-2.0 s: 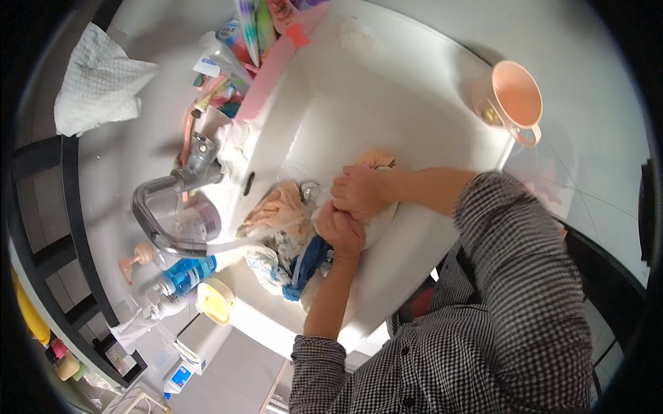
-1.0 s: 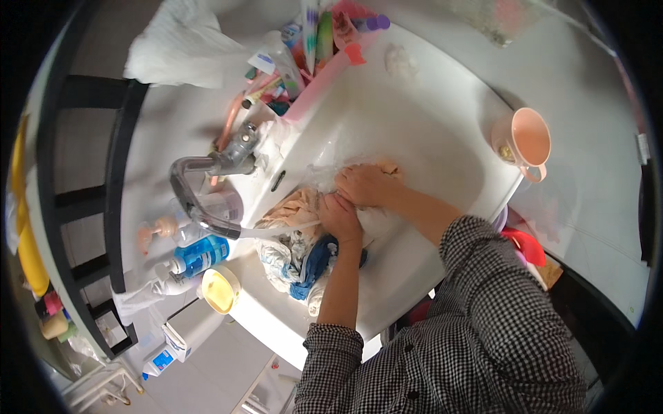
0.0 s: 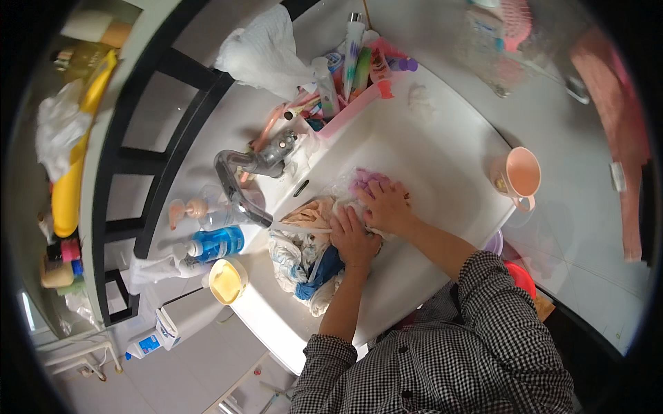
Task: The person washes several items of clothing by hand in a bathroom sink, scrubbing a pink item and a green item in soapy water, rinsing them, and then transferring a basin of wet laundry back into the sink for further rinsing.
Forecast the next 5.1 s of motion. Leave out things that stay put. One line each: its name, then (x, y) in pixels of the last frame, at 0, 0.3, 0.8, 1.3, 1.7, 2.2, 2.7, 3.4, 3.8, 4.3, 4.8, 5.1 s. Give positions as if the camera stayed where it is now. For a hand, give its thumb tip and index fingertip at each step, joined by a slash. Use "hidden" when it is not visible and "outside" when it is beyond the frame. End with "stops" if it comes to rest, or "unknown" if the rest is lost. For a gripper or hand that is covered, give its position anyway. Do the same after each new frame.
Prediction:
white garment: (368, 215) (364, 216) (368, 213) (367, 227) (338, 247) (314, 230) (315, 257) (335, 275) (335, 259) (348, 261) (348, 255) (319, 256)
small purple garment: (367, 182) (373, 182) (381, 182) (382, 227) stops
left hand: (370, 227)/(349, 211) (358, 220)/(348, 206) (360, 239)/(331, 216) (317, 253)/(309, 236) (268, 267)/(257, 253) (307, 250)/(301, 235) (253, 280)/(238, 258) (318, 256)/(299, 236) (296, 256)/(283, 267) (327, 242)/(317, 245) (319, 233)/(295, 222) (298, 240)/(283, 224)
right hand: (366, 208)/(360, 189) (353, 192)/(352, 186) (382, 176)/(386, 171) (400, 228)/(392, 203) (375, 198)/(366, 178) (310, 194)/(295, 167) (357, 225)/(350, 212) (307, 260)/(297, 242) (354, 225)/(343, 214) (335, 225)/(331, 225) (324, 202)/(323, 202) (331, 239)/(309, 182)

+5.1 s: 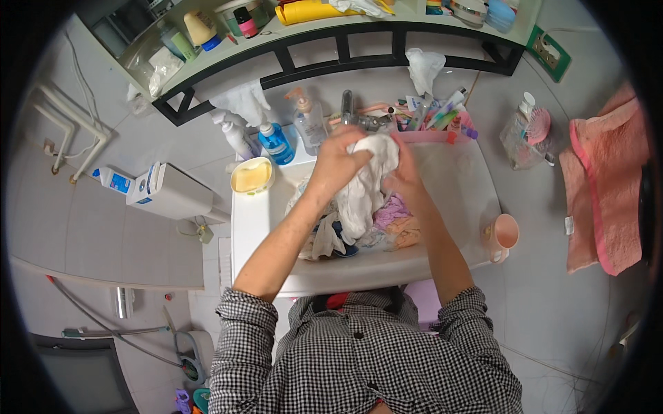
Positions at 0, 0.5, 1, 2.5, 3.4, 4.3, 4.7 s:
white garment: (363, 184) (398, 107) (380, 200) (377, 185) (390, 178) (371, 168) (386, 189)
left hand: (370, 156)/(368, 144) (412, 15)/(411, 5) (358, 233)/(348, 198) (365, 210)/(358, 191) (377, 200)/(370, 183) (366, 208)/(358, 187) (371, 210)/(367, 192)
right hand: (378, 180)/(384, 146) (352, 160)/(363, 142) (407, 213)/(408, 202) (402, 212)/(408, 183) (384, 201)/(386, 185) (389, 195)/(388, 167) (377, 212)/(381, 194)

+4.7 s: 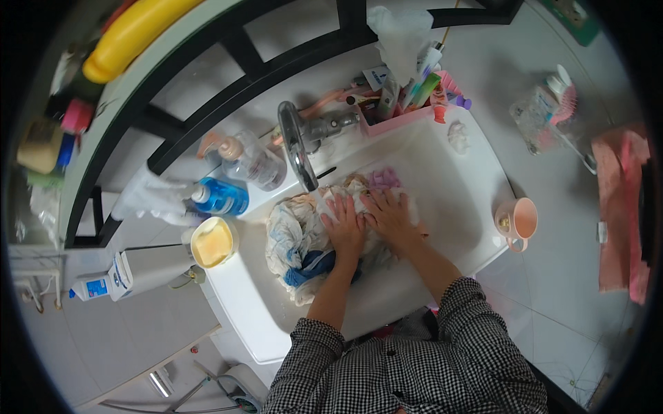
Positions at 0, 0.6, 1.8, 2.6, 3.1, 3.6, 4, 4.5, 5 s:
white garment: (378, 219) (366, 219) (367, 253) (374, 228) stops
blue and white garment: (306, 259) (306, 259) (322, 248) (346, 243) (343, 247) (344, 265) (360, 251) (349, 245) (371, 218)
cream garment with pink trim: (302, 293) (302, 293) (302, 293) (302, 293) (302, 293) (307, 270) (307, 269) (318, 270) (306, 257)
peach garment: (305, 224) (305, 224) (305, 224) (308, 195) (313, 196) (340, 222) (340, 196) (424, 193) (424, 193)
left hand: (358, 218)/(347, 199) (345, 211)/(336, 193) (296, 236)/(279, 226) (323, 222)/(317, 215) (316, 207)/(314, 206) (359, 253)/(356, 246) (343, 207)/(339, 203) (334, 268)/(303, 247) (306, 250)/(291, 232)
right hand: (366, 218)/(364, 198) (375, 212)/(372, 184) (343, 231)/(344, 198) (346, 223)/(347, 208) (341, 199)/(345, 190) (359, 235)/(359, 226) (349, 195)/(350, 187) (325, 228)/(318, 205) (401, 203)/(398, 183)

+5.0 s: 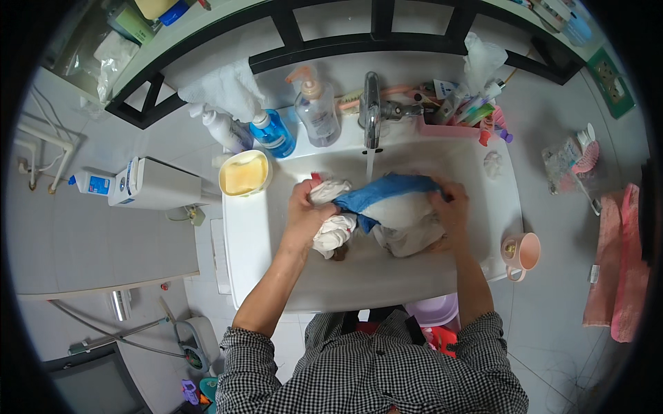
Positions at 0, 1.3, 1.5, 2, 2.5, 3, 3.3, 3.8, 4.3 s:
blue and white garment: (396, 207) (404, 178) stops
cream garment with pink trim: (331, 215) (348, 202) (344, 215) (342, 216) (345, 224) (350, 228) (349, 226) (345, 243) (333, 243)
left hand: (335, 208)/(327, 188) (340, 209)/(329, 194) (315, 222)/(311, 220) (331, 253)/(318, 236) (354, 245)/(339, 224) (357, 240)/(344, 218) (345, 243)/(337, 223) (326, 256)/(321, 243) (303, 206)/(298, 208)
right hand: (429, 199)/(432, 182) (361, 187)/(361, 178) (358, 196)/(361, 187) (345, 182)/(347, 171) (349, 233)/(354, 224) (349, 234)/(357, 221) (343, 203)/(347, 189) (366, 254)/(362, 239) (330, 218)/(328, 208)

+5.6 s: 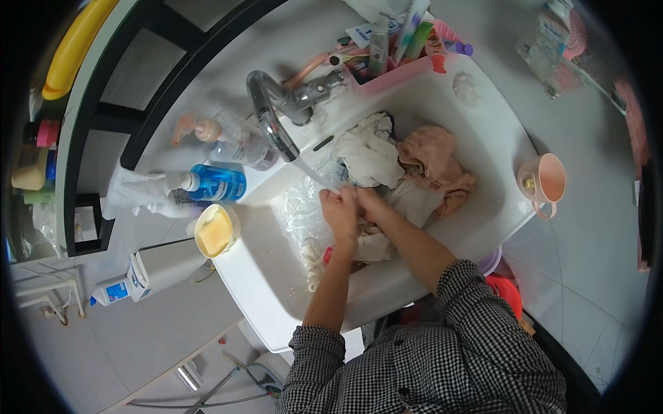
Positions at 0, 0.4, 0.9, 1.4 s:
left hand: (343, 192)/(341, 193) (294, 206)/(291, 206) (305, 196)/(300, 204) (351, 194)/(350, 200)
right hand: (343, 190)/(340, 191) (337, 193)/(335, 194) (329, 193)/(327, 193) (340, 185)/(333, 189)

